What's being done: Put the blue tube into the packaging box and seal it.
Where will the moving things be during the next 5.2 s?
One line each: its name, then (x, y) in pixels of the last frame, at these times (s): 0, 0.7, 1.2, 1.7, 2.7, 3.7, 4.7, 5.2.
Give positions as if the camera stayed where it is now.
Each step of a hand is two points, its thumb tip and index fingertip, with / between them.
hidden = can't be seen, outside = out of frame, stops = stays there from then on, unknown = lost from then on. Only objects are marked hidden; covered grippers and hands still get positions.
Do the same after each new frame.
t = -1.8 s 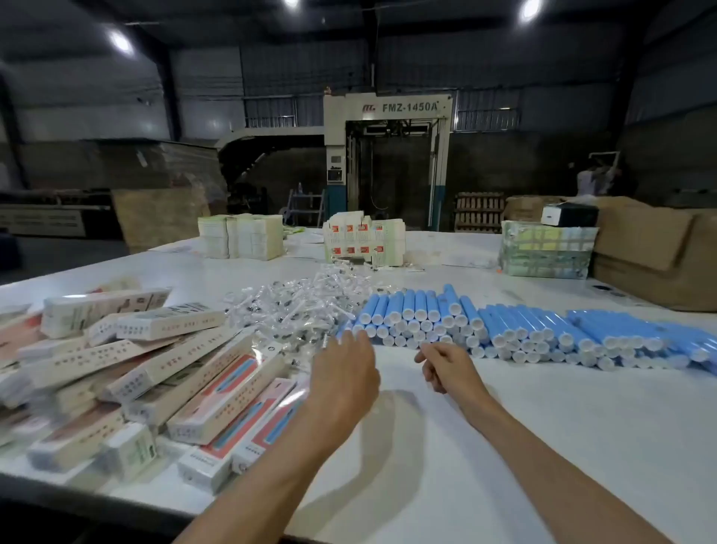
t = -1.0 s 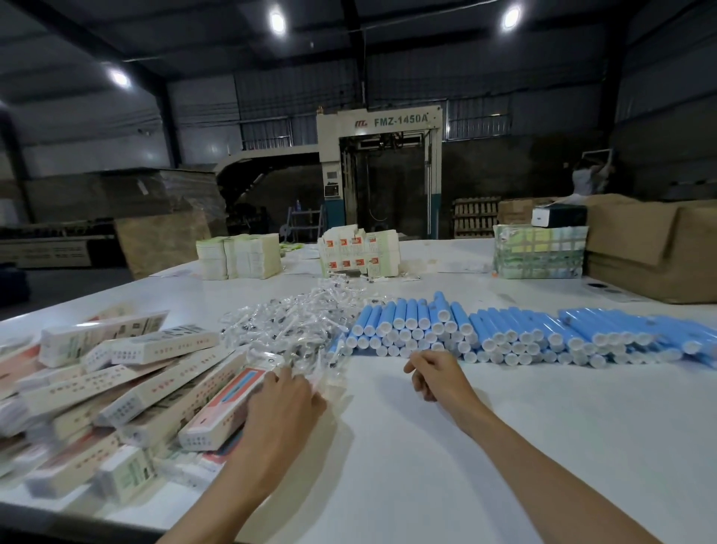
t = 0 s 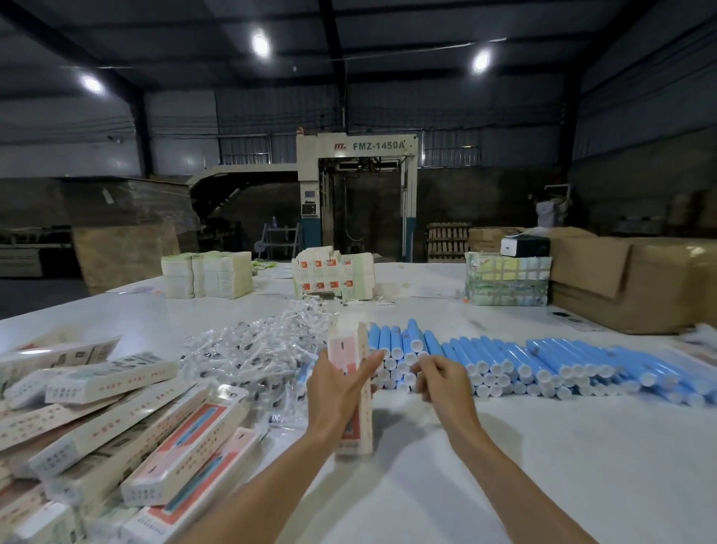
pink and white packaging box: (352, 390) (336, 379) (342, 383) (350, 391) (286, 381) (289, 361) (347, 393) (361, 385)
blue tube: (414, 333) (411, 330) (409, 298) (373, 290) hidden hidden hidden hidden
white brush head in clear wrapper: hidden hidden hidden hidden hidden (322, 358) (357, 318) hidden
left hand: (384, 351)/(355, 355) (342, 350)/(336, 346) (352, 360)/(342, 345) (359, 360)/(351, 345) (279, 351)/(271, 338) (278, 335)/(277, 328) (355, 363)/(351, 345) (370, 353)/(351, 326)
right hand: (424, 360)/(411, 373) (407, 323)/(425, 335) (410, 297)/(419, 318) (369, 295)/(373, 300) (329, 375)/(322, 372) (336, 356)/(327, 354) (349, 314)/(360, 298) (374, 328)/(374, 312)

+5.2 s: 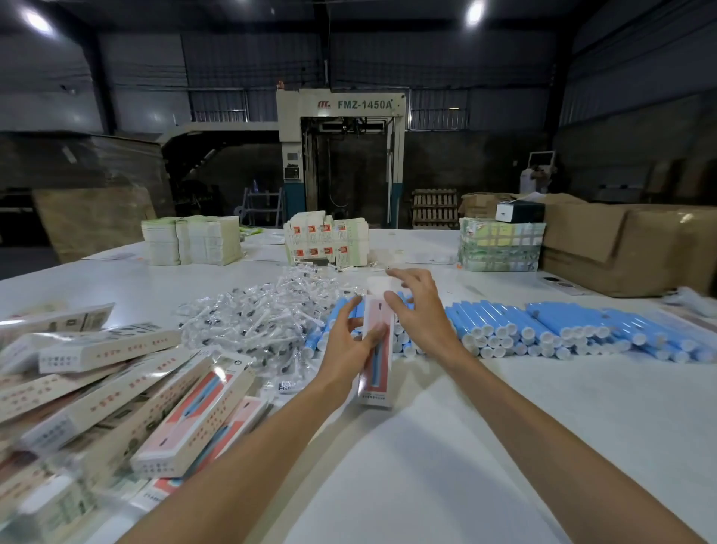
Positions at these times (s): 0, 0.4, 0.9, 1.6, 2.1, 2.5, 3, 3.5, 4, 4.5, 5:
pink and white packaging box: (378, 350) (387, 363) (395, 382) (398, 389) (396, 384) (392, 383) (388, 379) (385, 380) (381, 382) (378, 375) (396, 373)
left hand: (384, 318)/(363, 291) (396, 329)/(376, 293) (396, 341)/(387, 317) (406, 344)/(402, 317) (408, 343)/(401, 316) (407, 344)/(395, 315) (407, 343)/(383, 303) (404, 340)/(398, 302) (399, 338)/(394, 310) (386, 325)/(377, 302) (384, 325)/(368, 314)
right hand: (388, 293)/(386, 276) (396, 322)/(395, 298) (398, 333)/(389, 330) (416, 315)/(415, 316) (415, 305)/(413, 312) (409, 314)/(405, 316) (415, 319)/(409, 318) (416, 321)/(414, 327) (409, 319)/(405, 322) (397, 319)/(391, 312) (392, 319)/(396, 299)

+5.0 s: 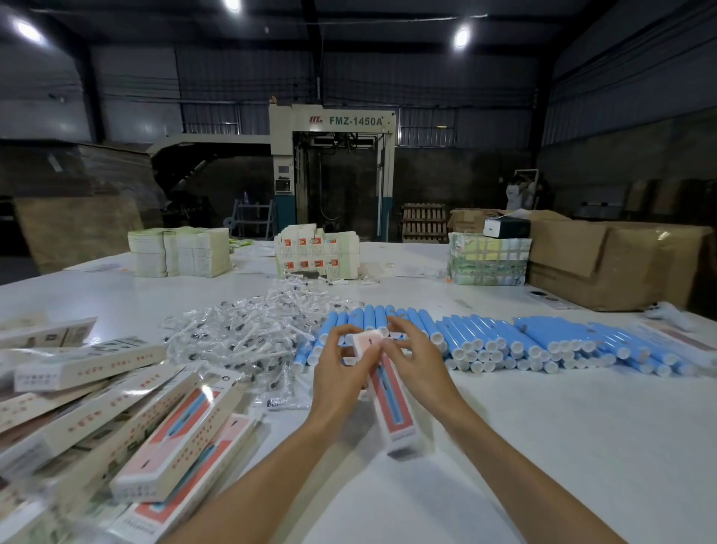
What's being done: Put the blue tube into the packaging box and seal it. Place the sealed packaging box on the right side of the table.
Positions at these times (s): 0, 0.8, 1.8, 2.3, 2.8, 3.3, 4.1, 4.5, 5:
pink and white packaging box: (388, 390) (626, 425) outside outside hidden hidden hidden hidden hidden
pink and white packaging box: (194, 473) (194, 473) (194, 473) (194, 473) (194, 473) (204, 486) (359, 386) (341, 375) (351, 379)
blue tube: hidden hidden hidden hidden hidden hidden (431, 325) (431, 327) (432, 294)
left hand: (376, 341)/(360, 329) (426, 414)/(439, 401) (413, 417)/(442, 426) (420, 407)/(437, 413) (303, 406)/(294, 381) (193, 496)/(193, 476) (380, 338)/(368, 353) (355, 348)/(342, 338) (368, 349)/(358, 330)
right hand: (383, 334)/(387, 314) (600, 418)/(603, 388) outside (665, 370)/(669, 368) (395, 371)/(399, 393) (395, 381)/(395, 401) (431, 331)/(427, 340) (426, 315)/(442, 327) (434, 291)/(441, 306)

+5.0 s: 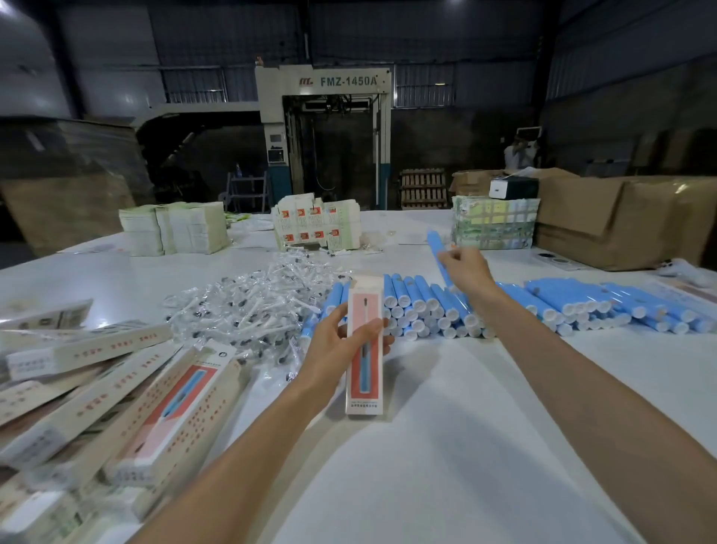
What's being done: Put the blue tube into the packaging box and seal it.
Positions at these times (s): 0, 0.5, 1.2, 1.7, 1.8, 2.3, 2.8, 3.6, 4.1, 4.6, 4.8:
pink and white packaging box: (365, 352) (381, 361) (378, 363) (301, 325) (285, 326) (279, 321) (368, 355) (382, 358) (376, 346) stops
blue tube: (441, 259) (406, 246) (401, 277) hidden hidden hidden hidden hidden hidden hidden hidden
white brush head in clear wrapper: hidden hidden hidden hidden hidden (321, 363) (421, 278) (382, 278) (368, 280) (371, 272) (376, 264)
left hand: (378, 319)/(366, 300) (398, 327)/(379, 303) (403, 327)/(387, 300) (309, 294)/(285, 284) (288, 292)/(265, 286) (276, 287)/(225, 272) (380, 321)/(344, 284) (397, 319)/(354, 288) (390, 313)/(354, 285) stops
right hand: (444, 256)/(451, 272) (402, 245)/(415, 238) (390, 261)/(397, 260) (344, 324)/(339, 326) (318, 359)/(315, 361) (329, 369)/(317, 359) (418, 283)/(425, 278) (372, 263)/(385, 239) (376, 274)/(366, 272) (368, 258)/(374, 260) (374, 254)/(380, 255)

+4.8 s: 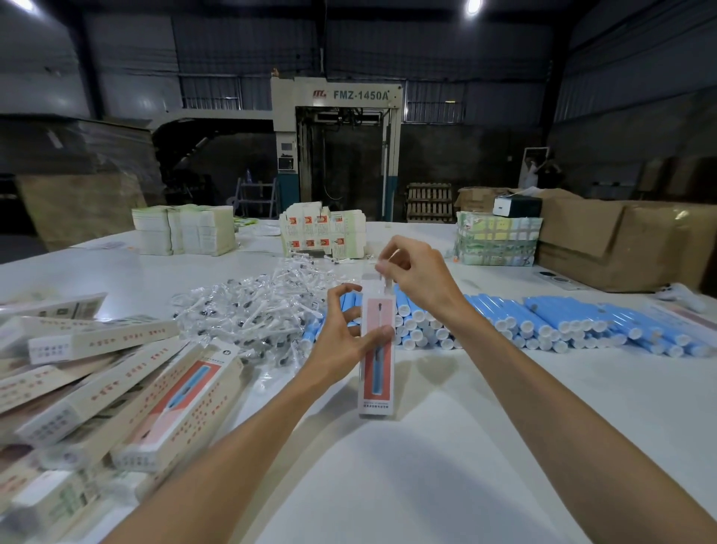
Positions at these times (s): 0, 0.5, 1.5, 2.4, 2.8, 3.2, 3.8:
pink and white packaging box: (378, 353) (378, 353) (386, 364) (387, 369) (386, 369) (386, 364) (390, 372)
left hand: (394, 323)/(358, 289) (391, 321)/(358, 280) (388, 321)/(376, 294) (394, 323)/(381, 294) (396, 327)/(374, 287) (390, 323)/(381, 288) (390, 327)/(376, 304)
right hand: (378, 263)/(383, 264) (390, 301)/(393, 270) (400, 305)/(397, 302) (404, 293)/(399, 295) (407, 302)/(402, 303) (403, 300)/(396, 303) (396, 310)/(390, 309)

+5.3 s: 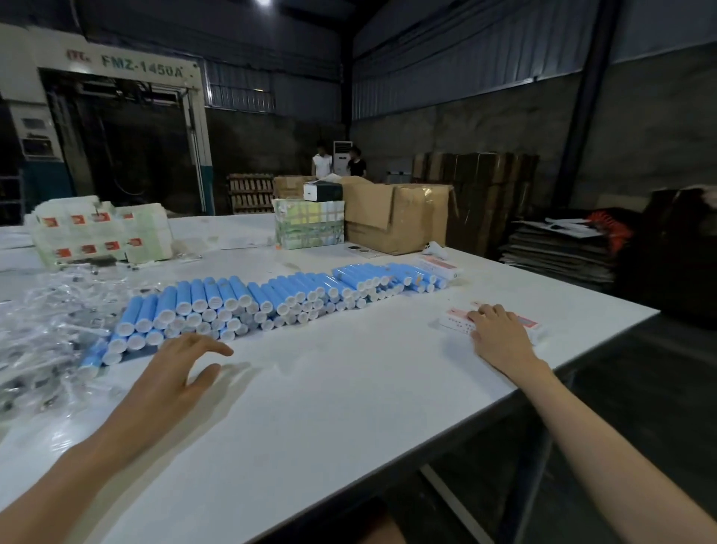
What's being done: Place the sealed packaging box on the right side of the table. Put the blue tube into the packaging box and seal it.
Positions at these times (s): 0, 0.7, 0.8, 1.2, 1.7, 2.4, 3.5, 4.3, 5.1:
pink and white packaging box: (479, 328) (494, 332) (494, 332) (494, 332) hidden hidden hidden hidden hidden
pink and white packaging box: outside outside outside outside outside outside (132, 361) (152, 362) (132, 363)
blue tube: hidden hidden hidden hidden hidden hidden (239, 291) (200, 244) hidden
left hand: (214, 371)/(229, 359) (208, 360)/(221, 357) (197, 359)/(211, 357) (159, 368)/(160, 355) outside (43, 362)/(19, 336) (137, 337)/(158, 328) (174, 333)/(172, 322) (156, 330)/(163, 320)
right hand: (477, 329)/(471, 313) (327, 300)/(329, 311) (271, 305)/(279, 319) (195, 355)/(210, 369) (187, 362)/(204, 376) (184, 364)/(199, 378) (234, 282)/(249, 290) (193, 242)/(230, 212) (176, 292)/(168, 293)

